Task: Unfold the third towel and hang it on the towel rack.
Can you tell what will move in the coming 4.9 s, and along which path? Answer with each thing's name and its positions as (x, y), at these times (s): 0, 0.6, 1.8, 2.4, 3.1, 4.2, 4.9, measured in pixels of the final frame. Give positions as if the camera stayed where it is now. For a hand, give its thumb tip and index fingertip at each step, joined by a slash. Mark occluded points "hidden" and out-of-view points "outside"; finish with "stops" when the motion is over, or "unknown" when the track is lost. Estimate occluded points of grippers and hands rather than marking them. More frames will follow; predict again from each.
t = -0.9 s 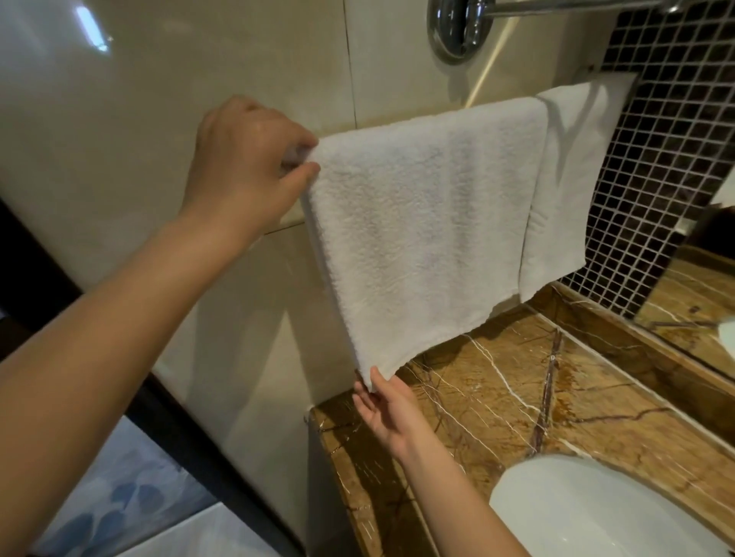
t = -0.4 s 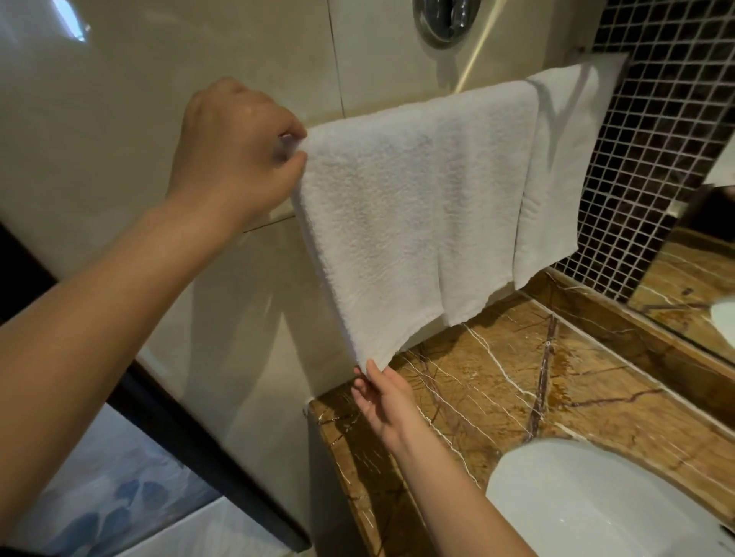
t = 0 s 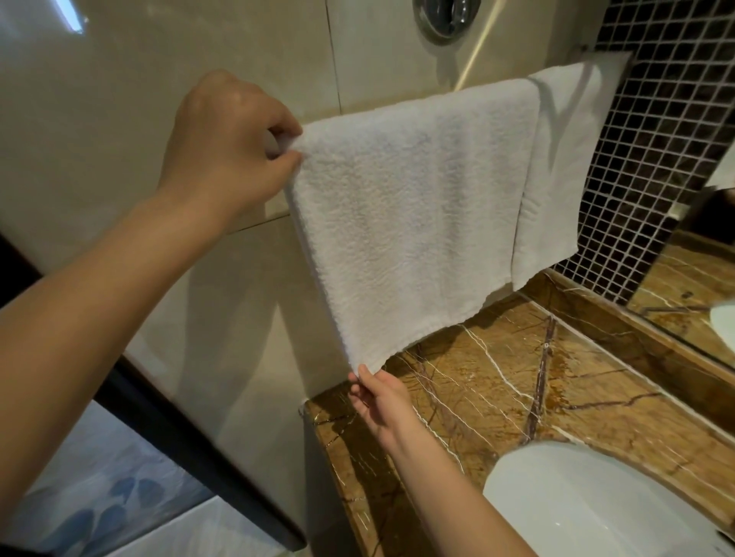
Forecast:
left hand: (295, 139)/(292, 117) (424, 95)/(431, 69) (448, 101)/(450, 85) (538, 80)/(544, 70) (539, 75)/(537, 69) (392, 126)/(389, 107) (486, 92)/(477, 79)
right hand: (356, 369)/(350, 373) (452, 309)/(438, 319) (436, 307)/(431, 313) (511, 270)/(486, 273) (499, 281)/(489, 286) (444, 132)/(432, 87) (566, 111)/(558, 65)

